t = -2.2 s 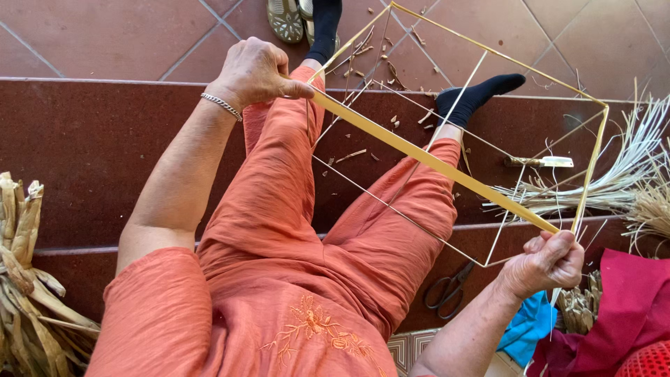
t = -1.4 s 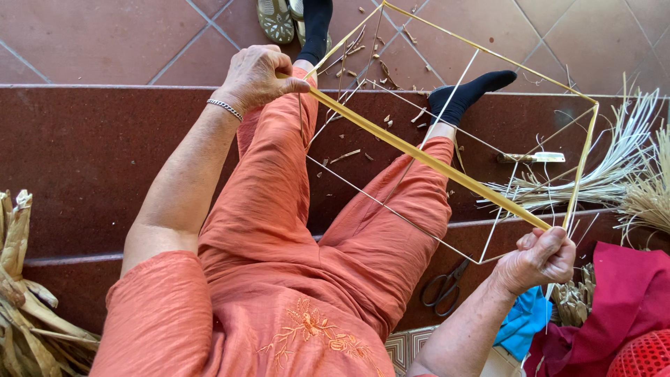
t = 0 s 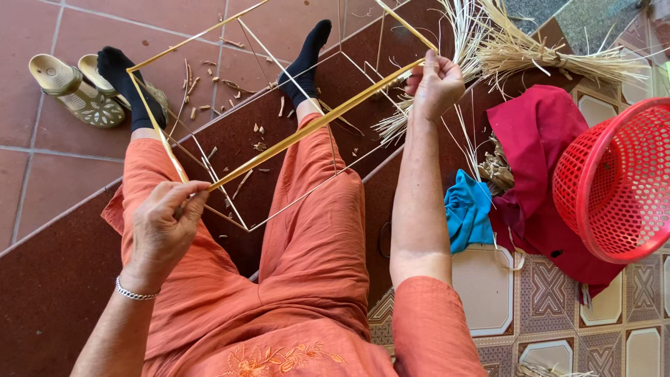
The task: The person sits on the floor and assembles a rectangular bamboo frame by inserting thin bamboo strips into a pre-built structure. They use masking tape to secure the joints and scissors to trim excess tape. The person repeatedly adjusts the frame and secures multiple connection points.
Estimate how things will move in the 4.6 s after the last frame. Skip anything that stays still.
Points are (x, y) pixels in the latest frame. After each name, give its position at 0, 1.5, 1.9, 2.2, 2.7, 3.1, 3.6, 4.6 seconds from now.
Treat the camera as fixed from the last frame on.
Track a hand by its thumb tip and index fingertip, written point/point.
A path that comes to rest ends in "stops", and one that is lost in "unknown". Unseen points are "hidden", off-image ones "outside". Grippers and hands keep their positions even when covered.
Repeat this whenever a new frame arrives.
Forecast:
rectangular box frame of thin rods: (288, 99) (279, 104) (279, 108) (278, 110) (279, 107) (283, 102) stops
left hand: (208, 194)/(206, 185) (226, 198)/(223, 192) (227, 197)/(223, 192) (225, 195)/(222, 191) (222, 194)/(218, 193) (222, 194)/(218, 192) (223, 197)/(218, 194) (214, 200)/(215, 201)
right hand: (431, 51)/(430, 59) (326, 115)/(324, 119) (314, 119)/(310, 115) (282, 144)/(283, 132) (324, 123)/(326, 124) (326, 97)/(325, 100) (363, 66)/(349, 75) (388, 50)/(381, 34)

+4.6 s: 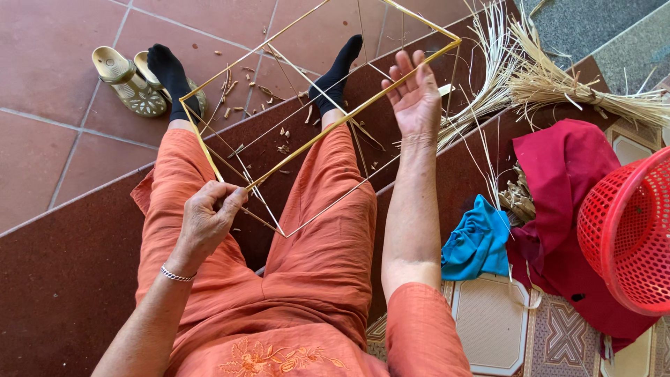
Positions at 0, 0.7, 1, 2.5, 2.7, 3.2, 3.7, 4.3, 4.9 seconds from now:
roll of yellow tape: hidden hidden hidden hidden (233, 242) (229, 225) (227, 232) (220, 237) (242, 211)
left hand: (242, 194)/(243, 195) (240, 196)/(239, 196) (243, 194)/(240, 196) (248, 197)/(237, 188) (232, 207)/(213, 179) (209, 163)/(221, 168) (201, 157)/(214, 160) (197, 149)/(209, 159) (212, 131)/(216, 143)
right hand: (423, 69)/(417, 54) (441, 48)/(433, 47) (403, 75)/(396, 65) (256, 185)/(249, 187) (259, 181)/(250, 190) (245, 200)/(245, 203) (244, 210)/(243, 214) (235, 215)/(235, 219) (246, 195)/(247, 198)

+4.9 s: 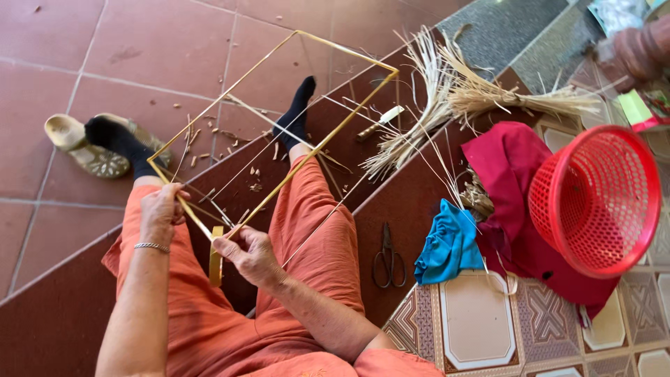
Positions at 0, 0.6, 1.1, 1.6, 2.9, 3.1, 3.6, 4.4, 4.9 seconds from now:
rectangular box frame of thin rods: (274, 141) (278, 144) (300, 149) (298, 171) (248, 161) (262, 154) (286, 164) (241, 106) (226, 132)
roll of yellow tape: (216, 257) (219, 265) (224, 269) (215, 273) (207, 285) (210, 285) (191, 251) (289, 89) (270, 216)
left hand: (178, 185)/(183, 196) (165, 175)/(170, 183) (187, 183)/(197, 186) (223, 293)/(228, 286) (185, 276)/(201, 277) (181, 275)/(199, 278) (151, 272)/(184, 264) (261, 132)/(269, 94) (238, 214)/(256, 205)
right hand: (219, 240)/(220, 244) (224, 251)/(224, 253) (231, 247)/(233, 252) (228, 248)/(230, 254) (206, 252)/(209, 241) (207, 253)/(215, 243) (212, 198)/(222, 195) (336, 37)/(322, 39) (312, 187)/(312, 195)

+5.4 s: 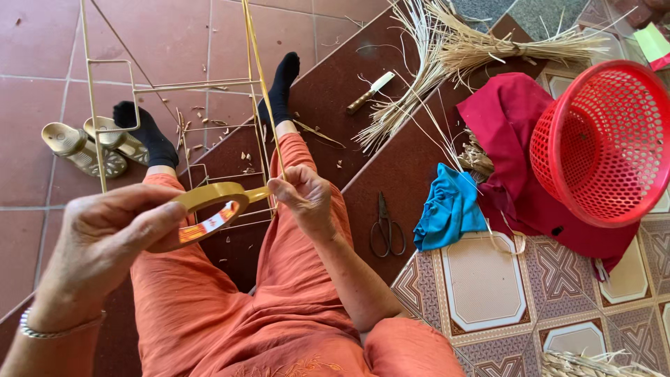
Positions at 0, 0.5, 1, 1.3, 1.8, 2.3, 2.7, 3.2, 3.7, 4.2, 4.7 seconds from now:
rectangular box frame of thin rods: (188, 94) (187, 105) (196, 126) (200, 134) (203, 133) (197, 133) (195, 138) (180, 134) (181, 123) (134, 121) (136, 139)
roll of yellow tape: (199, 215) (141, 238) (119, 229) hidden hidden hidden (22, 245) (56, 241) (105, 253) (146, 263) (183, 243)
left hand: (171, 209)/(186, 197) (130, 219)/(133, 227) (131, 227)/(114, 227) (136, 229)/(75, 234) (143, 222)/(84, 232) (123, 222)/(135, 214) (153, 216)/(134, 215) (154, 218)/(160, 204) (191, 212)/(181, 207) (229, 217)/(221, 216) (282, 215)/(255, 212)
right hand: (276, 183)/(281, 184) (275, 186)/(280, 186) (281, 179)/(284, 181) (286, 182)/(290, 185) (288, 184)/(293, 185) (291, 183)/(302, 171) (235, 198)/(239, 192) (269, 147)/(273, 144) (285, 128)/(298, 112) (273, 104)/(289, 110) (292, 112)/(272, 113)

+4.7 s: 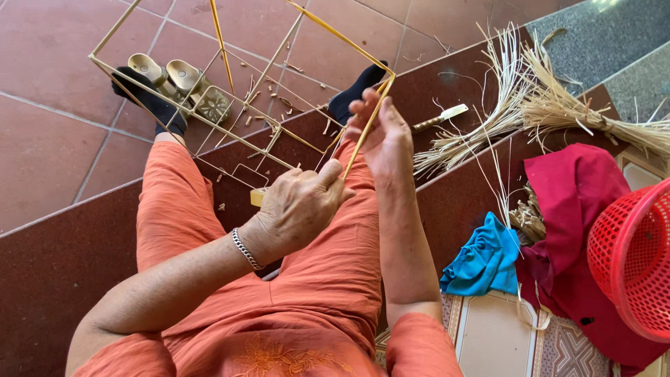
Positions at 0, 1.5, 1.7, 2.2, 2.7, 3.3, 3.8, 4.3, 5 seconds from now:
rectangular box frame of thin rods: (246, 89) (258, 107) (256, 106) (260, 96) (283, 98) (297, 103) (293, 95) (286, 98) (290, 105)
roll of yellow tape: (260, 197) (325, 204) (328, 212) (327, 182) (248, 161) (206, 169) (139, 169) hidden hidden
left hand: (354, 200)/(330, 188) (305, 247)/(303, 221) (313, 253)/(315, 229) (329, 212)/(327, 185) (264, 155)/(254, 153) (177, 174)/(191, 173) (154, 167)/(147, 169) (165, 124)/(110, 110) (153, 132)/(172, 121)
right hand: (389, 103)/(368, 98) (370, 150)/(360, 162) (367, 150)/(358, 166) (364, 173)/(361, 169) (392, 159)/(391, 164) (393, 164)/(391, 163) (401, 166)/(399, 163) (399, 165)/(397, 162) (404, 158)/(401, 156)

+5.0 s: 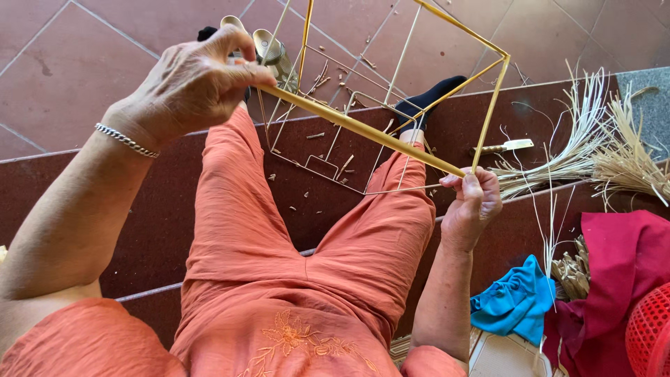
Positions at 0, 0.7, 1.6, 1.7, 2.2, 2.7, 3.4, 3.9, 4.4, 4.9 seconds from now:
rectangular box frame of thin rods: (377, 94) (350, 80) (353, 78) (354, 80) (353, 77) (351, 85) (354, 70) (352, 83) stops
roll of yellow tape: hidden (175, 122) (196, 130) (197, 133) (199, 135) (203, 144) (213, 148) (220, 151) (208, 157) hidden
left hand: (247, 88)/(267, 82) (270, 140)/(281, 135) (298, 154)/(279, 155) (297, 153)/(290, 148) (294, 151)/(296, 144) (299, 157)/(296, 153) (315, 160)/(298, 155) (321, 158)/(299, 158) (305, 168)/(286, 165) (300, 179)/(293, 134)
right hand: (471, 177)/(468, 174) (420, 122)/(428, 110) (397, 125)/(406, 120) (392, 119)/(408, 121) (367, 129)/(371, 125) (377, 138)/(399, 120) (365, 139)/(353, 134) (364, 133)/(354, 139) (446, 115)/(444, 104) (455, 111)/(446, 107)

